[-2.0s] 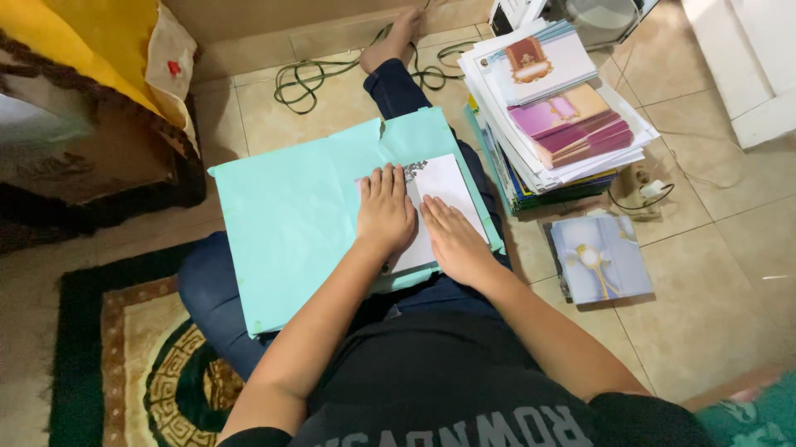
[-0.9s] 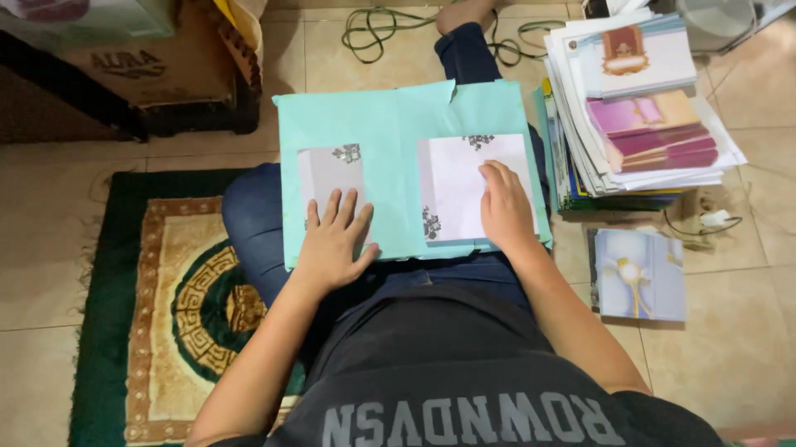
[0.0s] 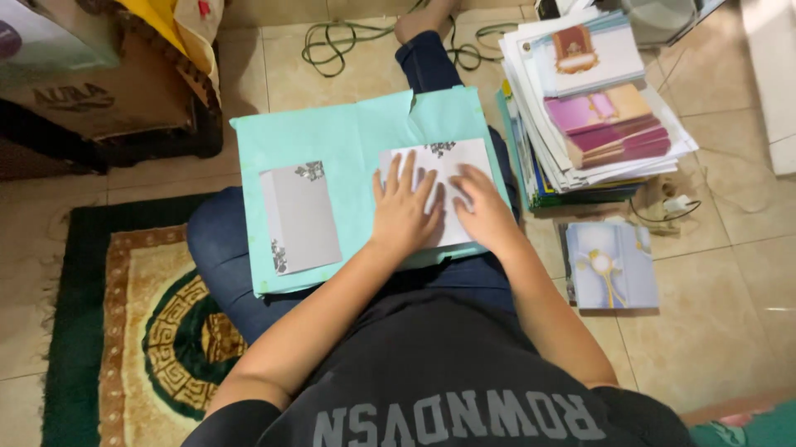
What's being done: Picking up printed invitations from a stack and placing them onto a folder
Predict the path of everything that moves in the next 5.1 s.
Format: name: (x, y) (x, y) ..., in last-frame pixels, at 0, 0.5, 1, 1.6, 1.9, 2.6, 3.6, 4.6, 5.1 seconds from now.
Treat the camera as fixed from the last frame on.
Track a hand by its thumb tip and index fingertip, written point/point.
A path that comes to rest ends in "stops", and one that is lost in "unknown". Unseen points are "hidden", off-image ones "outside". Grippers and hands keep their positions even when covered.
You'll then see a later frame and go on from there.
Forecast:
grey floral-cornered invitation: (438, 195) (446, 192) (432, 193) (430, 192) (430, 195) (421, 197) stops
left hand: (439, 205)/(434, 173) (450, 213)/(454, 182) (453, 187)/(451, 177) (441, 185)/(445, 173) (433, 196)/(409, 147) (434, 183)/(437, 151) (433, 180)/(429, 147) stops
right hand: (456, 200)/(450, 177) (475, 201)/(501, 174) (460, 211)/(451, 197) (464, 195)/(461, 164) (456, 205)/(439, 184) (451, 203)/(437, 174) (452, 195)/(443, 163) (455, 205)/(439, 176) (449, 178)/(436, 148)

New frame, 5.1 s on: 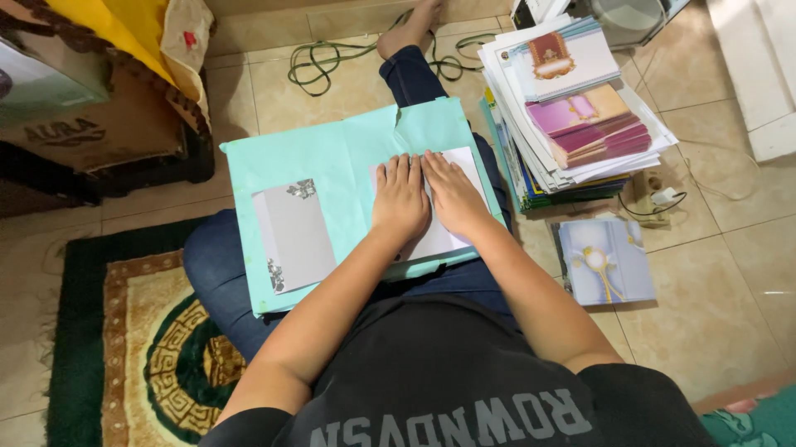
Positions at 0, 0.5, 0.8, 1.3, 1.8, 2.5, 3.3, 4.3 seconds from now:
right hand: (436, 188)/(422, 160) (443, 214)/(431, 186) (442, 211)/(434, 181) (434, 185)/(430, 155) (447, 223)/(430, 196) (447, 229)/(433, 199) (442, 211)/(433, 182) (433, 196)/(422, 167)

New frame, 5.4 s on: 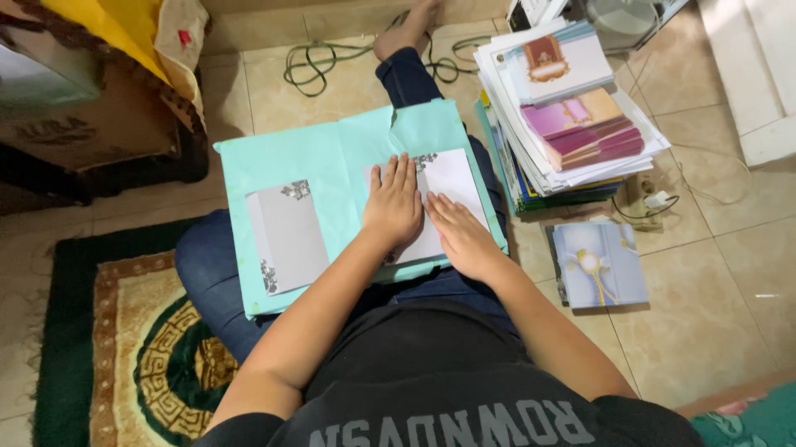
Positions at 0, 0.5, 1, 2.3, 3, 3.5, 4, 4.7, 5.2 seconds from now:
grey floral-cornered invitation: (404, 210) (404, 209) (405, 212) (392, 212) (286, 238) stops
grey floral-cornered invitation: (459, 183) (459, 183) (459, 183) (459, 183) (459, 183) (459, 183) (459, 183) (459, 183) (442, 202)
left hand: (418, 193)/(411, 163) (418, 191)/(411, 162) (424, 203)/(417, 172) (400, 257)/(423, 236) (335, 290)/(325, 253) (335, 291)/(323, 252) (326, 282)/(317, 250) (400, 209)/(372, 174) (441, 228)/(441, 199)
right hand: (441, 233)/(424, 205) (439, 226)/(426, 195) (427, 184)/(416, 156) (431, 178)/(414, 159) (386, 136)/(380, 115) (377, 113)/(385, 121) (385, 99)/(380, 99) (501, 206)/(504, 198) (471, 214)/(486, 196)

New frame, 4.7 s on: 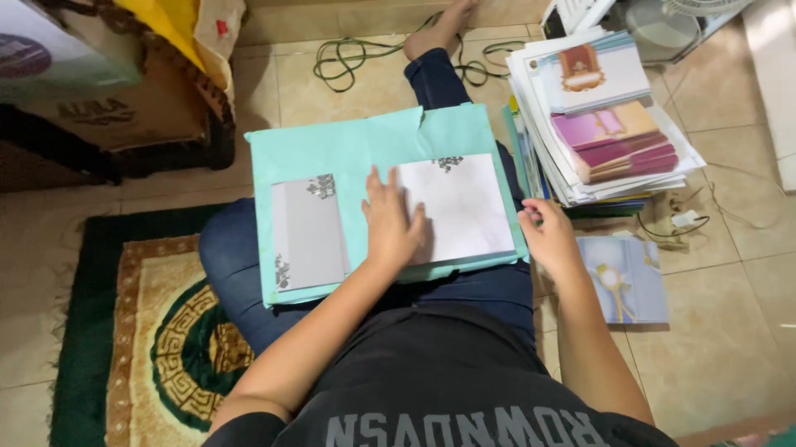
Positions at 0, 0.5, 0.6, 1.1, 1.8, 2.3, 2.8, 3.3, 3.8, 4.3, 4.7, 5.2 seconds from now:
grey floral-cornered invitation: (449, 210) (448, 207) (451, 206) (443, 207) (440, 209) (427, 211) stops
left hand: (419, 209)/(393, 172) (459, 231)/(461, 201) (465, 226)/(465, 194) (461, 199)/(455, 180) (433, 206)/(420, 162) (446, 201)/(450, 170) (446, 192)/(447, 162) stops
right hand: (521, 213)/(524, 205) (490, 219)/(506, 202) (493, 219)/(509, 203) (476, 235)/(462, 220) (464, 218)/(455, 191) (465, 224)/(447, 198) (462, 211)/(448, 180) (457, 192)/(449, 163) (467, 232)/(450, 203) (464, 208)/(453, 176) (464, 207)/(454, 176) (470, 244)/(449, 211)

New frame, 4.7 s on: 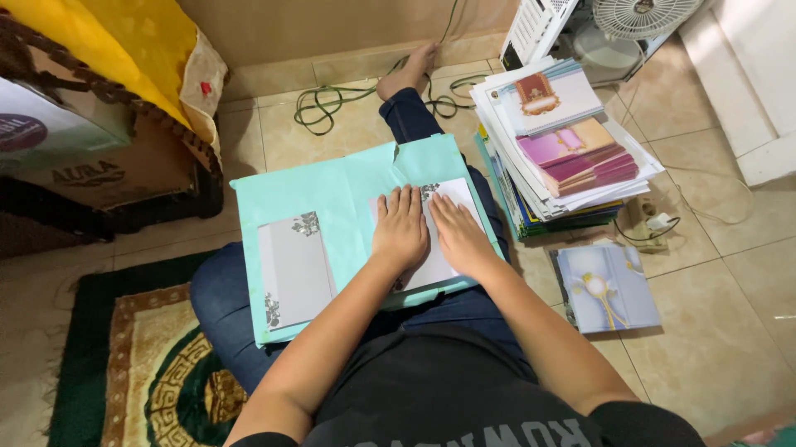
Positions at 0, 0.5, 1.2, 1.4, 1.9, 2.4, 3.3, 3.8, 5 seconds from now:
right hand: (441, 231)/(429, 203) (451, 266)/(427, 236) (445, 259)/(430, 230) (444, 257)/(428, 228) (444, 256)/(431, 227) (425, 208)/(414, 182) (435, 220)/(411, 196) (443, 245)/(421, 219) (449, 264)/(437, 233)

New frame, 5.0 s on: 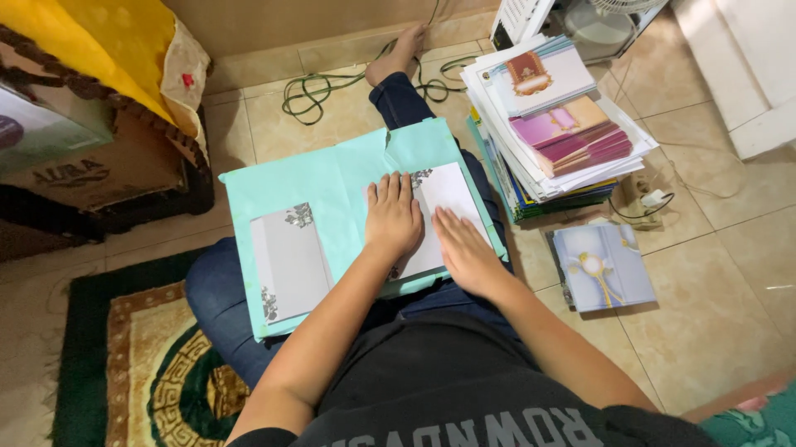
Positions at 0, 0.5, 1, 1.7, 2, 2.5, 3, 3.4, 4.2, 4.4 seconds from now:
left hand: (416, 202)/(408, 176) (415, 203)/(405, 178) (416, 203)/(406, 177) (416, 203)/(412, 176) (417, 205)/(409, 180) (420, 212)/(422, 187) (423, 218)/(420, 189) (426, 237)/(421, 205) stops
right hand: (444, 249)/(431, 219) (421, 197)/(415, 169) (441, 246)/(431, 212) (439, 248)/(430, 216) (420, 199)/(414, 169) (440, 252)/(431, 219) (436, 244)/(428, 209) (437, 240)/(427, 206) (433, 232)/(424, 200) (428, 217)/(420, 188)

